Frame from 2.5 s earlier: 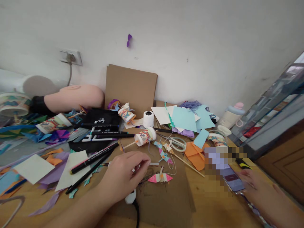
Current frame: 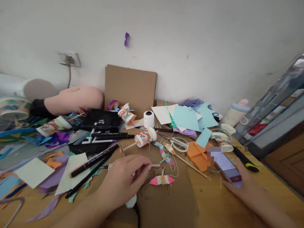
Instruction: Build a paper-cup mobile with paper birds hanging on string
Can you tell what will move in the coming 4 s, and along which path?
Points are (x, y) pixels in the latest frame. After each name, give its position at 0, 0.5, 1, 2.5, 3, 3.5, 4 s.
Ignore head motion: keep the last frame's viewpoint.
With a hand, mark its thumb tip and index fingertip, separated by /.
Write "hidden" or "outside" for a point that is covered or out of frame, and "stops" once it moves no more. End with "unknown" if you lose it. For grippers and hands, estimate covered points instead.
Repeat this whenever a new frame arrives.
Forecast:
smartphone with braided strap: (227, 168) (219, 172) (209, 177) (215, 178) stops

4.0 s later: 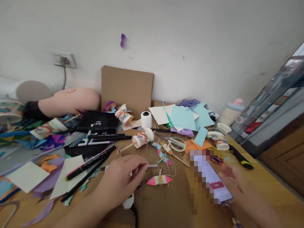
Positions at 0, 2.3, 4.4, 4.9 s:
smartphone with braided strap: (212, 177) hidden (226, 169) (225, 165)
left hand: (145, 165)/(147, 170) (144, 166)/(147, 169) (145, 164)/(134, 179) (142, 162)/(132, 178)

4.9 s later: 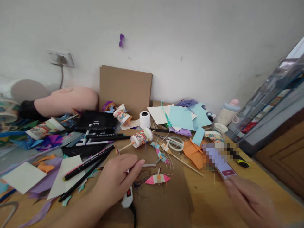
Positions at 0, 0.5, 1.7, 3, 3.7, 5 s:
pink and cream paper bird on string: (158, 179) (158, 179) (156, 179) (144, 156) (139, 156) (152, 172)
left hand: (141, 161)/(131, 177) (118, 145)/(117, 139) (133, 154)/(139, 154) (146, 159)/(145, 154) (141, 153)/(138, 153) (155, 179)/(158, 164)
right hand: (225, 183)/(235, 199) (176, 167)/(166, 168) (158, 170)/(158, 173) (153, 167)/(153, 150) (156, 162)/(156, 157) (162, 159)/(162, 157)

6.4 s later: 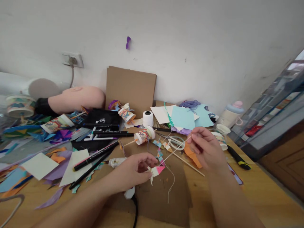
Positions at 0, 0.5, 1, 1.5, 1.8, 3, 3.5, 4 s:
pink and cream paper bird on string: (155, 171) (162, 186) (164, 181) (161, 181) (161, 181) (162, 162) (160, 164) (160, 164)
blue and pink paper bird: hidden (160, 157) (171, 155) (173, 158) stops
paper-cup mobile with stick and disc: (144, 136) (144, 136) (144, 136) (144, 136) (145, 136) (102, 107) (46, 93) (131, 105)
white hot glue gun: (118, 163) (118, 163) (118, 163) (118, 163) (118, 163) (118, 163) (127, 165) (126, 164)
left hand: (153, 175)/(158, 167) (156, 187)/(165, 180) (161, 171)/(164, 171) (134, 140)/(133, 146) (138, 139)/(136, 134) (113, 124)/(115, 125) (82, 114)/(86, 112) (139, 122)/(137, 133)
right hand: (193, 135)/(195, 135) (162, 153)/(159, 148) (175, 152)/(171, 154) (167, 161)/(167, 160) (161, 164)/(161, 164) (165, 153)/(162, 149) (125, 201)/(125, 192) (133, 175)/(127, 171)

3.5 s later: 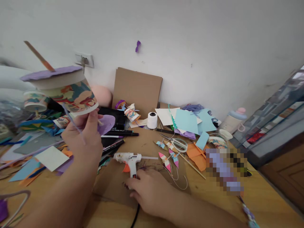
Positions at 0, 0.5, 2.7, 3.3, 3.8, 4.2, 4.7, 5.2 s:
paper-cup mobile with stick and disc: (69, 92) (141, 107) (155, 148) (162, 159) (168, 158) (165, 155) (171, 148) (172, 148)
white hot glue gun: (132, 163) (132, 162) hidden (126, 151) stops
left hand: (96, 112)/(99, 110) (148, 123)/(145, 133) (148, 148)/(157, 140) (171, 171)/(164, 153) (160, 156)/(155, 163) (156, 149)/(151, 156) (154, 152)/(151, 160) (153, 153)/(151, 163)
right hand: (129, 197)/(129, 189) (138, 172)/(133, 169) (166, 152)/(162, 163) (170, 148)/(168, 145) (173, 143)/(170, 142) (156, 159)/(158, 149) (169, 146)/(177, 135) (171, 145)/(181, 130)

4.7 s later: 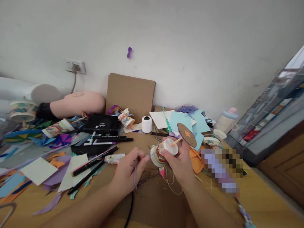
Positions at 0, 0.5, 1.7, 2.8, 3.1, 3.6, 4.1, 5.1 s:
paper-cup mobile with stick and disc: (164, 153) (164, 152) (148, 155) (147, 158) (145, 155) (145, 158) (142, 159) (140, 157)
left hand: (147, 157)/(143, 166) (145, 159)/(143, 169) (154, 159)/(149, 145) (150, 158)/(151, 148) (152, 156)/(148, 141) (153, 157)/(148, 145) (154, 160)/(148, 147) (149, 151)/(146, 148)
right hand: (162, 150)/(169, 138) (164, 149)/(174, 133) (169, 147)/(165, 142) (159, 152)/(151, 153) (154, 159)/(157, 161) (164, 150)/(167, 161) (165, 151)/(167, 160) (188, 136)/(191, 140)

